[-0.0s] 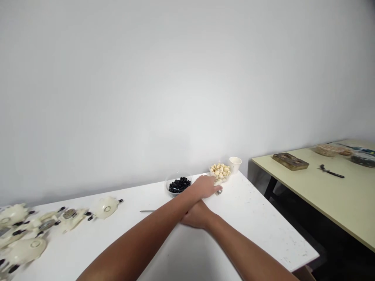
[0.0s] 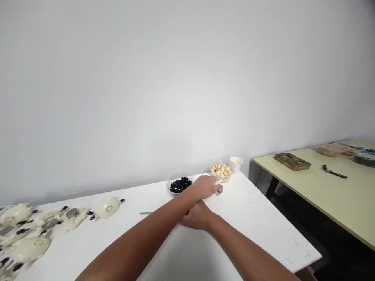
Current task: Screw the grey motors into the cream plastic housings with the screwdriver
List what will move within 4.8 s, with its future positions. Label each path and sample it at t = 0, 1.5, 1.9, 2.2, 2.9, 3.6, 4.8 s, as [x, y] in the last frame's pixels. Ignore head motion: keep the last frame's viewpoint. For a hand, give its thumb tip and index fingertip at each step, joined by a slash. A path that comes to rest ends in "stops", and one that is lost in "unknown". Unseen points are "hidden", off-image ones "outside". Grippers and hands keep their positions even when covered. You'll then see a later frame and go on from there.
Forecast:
red-handled screwdriver: [182, 213] [198, 180] [206, 177] [207, 176] [194, 186] stops
cream plastic motor housing: [217, 189] [150, 242] stops
small black clip: hidden hidden hidden [176, 182] [159, 201] [156, 206] hidden
left hand: [223, 186]/[217, 186] [178, 187]/[177, 185] [176, 186]/[175, 186] [175, 183]/[174, 182] [157, 198]/[165, 200] [158, 200]/[162, 205] [158, 201]/[161, 207]
right hand: [177, 218]/[174, 202] [197, 178]/[199, 178] [209, 171]/[209, 178] [213, 170]/[212, 178] [200, 179]/[194, 183] stops

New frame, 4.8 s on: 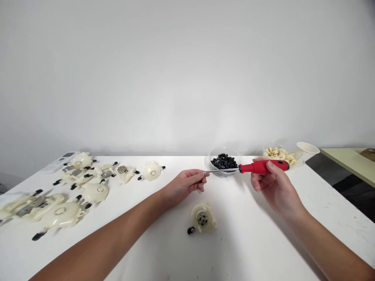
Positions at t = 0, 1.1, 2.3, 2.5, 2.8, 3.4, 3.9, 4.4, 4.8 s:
red-handled screwdriver: [252, 167] [253, 169] [253, 170] [252, 171] [252, 172] [252, 174] [250, 170] [253, 173] [249, 175]
left hand: [206, 175]/[207, 181] [207, 177]/[209, 181] [205, 179]/[203, 187] [205, 180]/[203, 188] [206, 179]/[203, 187] [204, 173]/[200, 181] [203, 172]/[200, 181] [205, 176]/[201, 185] [202, 173]/[199, 183]
right hand: [267, 162]/[255, 163] [268, 164]/[257, 163] [267, 164]/[254, 164] [266, 164]/[253, 165] [264, 167]/[253, 166] [262, 174]/[253, 168] [261, 166]/[250, 166] [263, 170]/[254, 165] [260, 176]/[253, 168]

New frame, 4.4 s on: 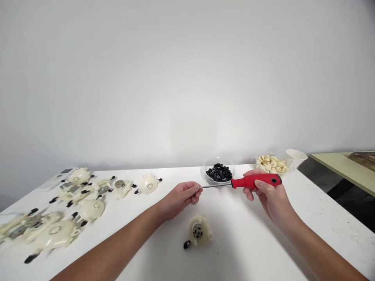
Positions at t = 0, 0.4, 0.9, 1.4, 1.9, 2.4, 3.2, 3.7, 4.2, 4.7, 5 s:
left hand: [200, 187]/[197, 197] [198, 184]/[195, 194] [198, 185]/[195, 194] [199, 185]/[202, 189] [196, 180]/[203, 188] [198, 182]/[199, 189] [198, 186]/[197, 193] stops
right hand: [253, 179]/[246, 175] [251, 185]/[245, 178] [251, 193]/[245, 183] [251, 185]/[244, 178] [254, 178]/[245, 175] [253, 181]/[244, 176] stops

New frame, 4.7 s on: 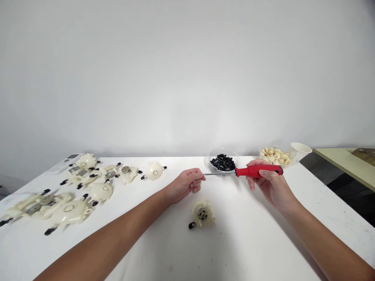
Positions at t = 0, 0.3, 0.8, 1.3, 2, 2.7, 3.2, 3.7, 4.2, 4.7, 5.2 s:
left hand: [203, 175]/[201, 181] [203, 175]/[201, 181] [204, 177]/[204, 183] [203, 173]/[209, 170] [199, 167]/[204, 173] [202, 176]/[204, 171] [203, 177]/[203, 174] [202, 177]/[203, 174] [203, 176]/[204, 174] [203, 174]/[205, 172] [203, 172]/[204, 169]
right hand: [257, 171]/[249, 167] [256, 171]/[248, 167] [257, 164]/[247, 166] [263, 161]/[252, 164] [262, 162]/[252, 164] [262, 163]/[252, 165] [261, 163]/[251, 165] [261, 163]/[251, 164] [260, 163]/[250, 165] [257, 159]/[253, 163] [251, 161]/[253, 164]

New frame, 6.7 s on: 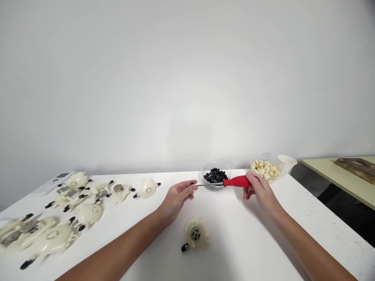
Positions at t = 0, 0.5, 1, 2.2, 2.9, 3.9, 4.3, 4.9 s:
red-handled screwdriver: [234, 182] [237, 181] [236, 182] [238, 181] [236, 179] [235, 183] [219, 193] [211, 202]
small black clip: [193, 184] [194, 187] [193, 185] [195, 185] [193, 184] hidden hidden [195, 208]
left hand: [196, 187]/[197, 182] [198, 188]/[199, 184] [196, 187]/[197, 183] [196, 187]/[198, 185] [196, 186]/[197, 183] [186, 192]/[187, 187] [186, 198]/[185, 198] [194, 210]/[196, 205]
right hand: [245, 174]/[245, 184] [251, 173]/[247, 176] [246, 178]/[247, 181] [250, 174]/[250, 180] [251, 174]/[248, 177] [244, 176]/[244, 181] [226, 200]/[229, 192] [217, 213]/[216, 202]

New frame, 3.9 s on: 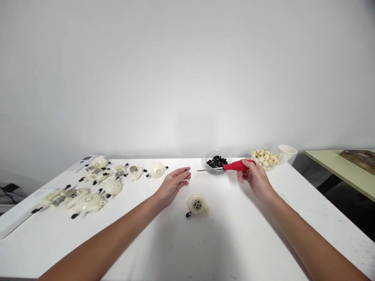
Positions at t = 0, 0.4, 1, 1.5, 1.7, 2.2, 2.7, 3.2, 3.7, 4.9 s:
red-handled screwdriver: [233, 166] [218, 174] [211, 182] [209, 183] [212, 184] [214, 184] stops
cream plastic motor housing: [197, 205] [197, 205] [197, 205] [197, 205] [198, 209] [199, 212] [199, 220] stops
small black clip: hidden hidden [197, 185] [204, 197] [202, 193] [203, 199] [202, 204] [194, 199] [188, 212] [187, 219]
left hand: [190, 172]/[191, 169] [189, 177]/[189, 177] [196, 186]/[198, 183] [204, 196]/[207, 195] [201, 193]/[206, 193] [200, 198]/[206, 199] [201, 204]/[206, 206] [193, 196]/[197, 198] [184, 211]/[190, 209] [183, 221]/[187, 220]
right hand: [241, 160]/[241, 165] [223, 179]/[226, 174] [215, 190]/[215, 182] [215, 190]/[213, 182] [219, 191]/[212, 179] [221, 192]/[212, 185] stops

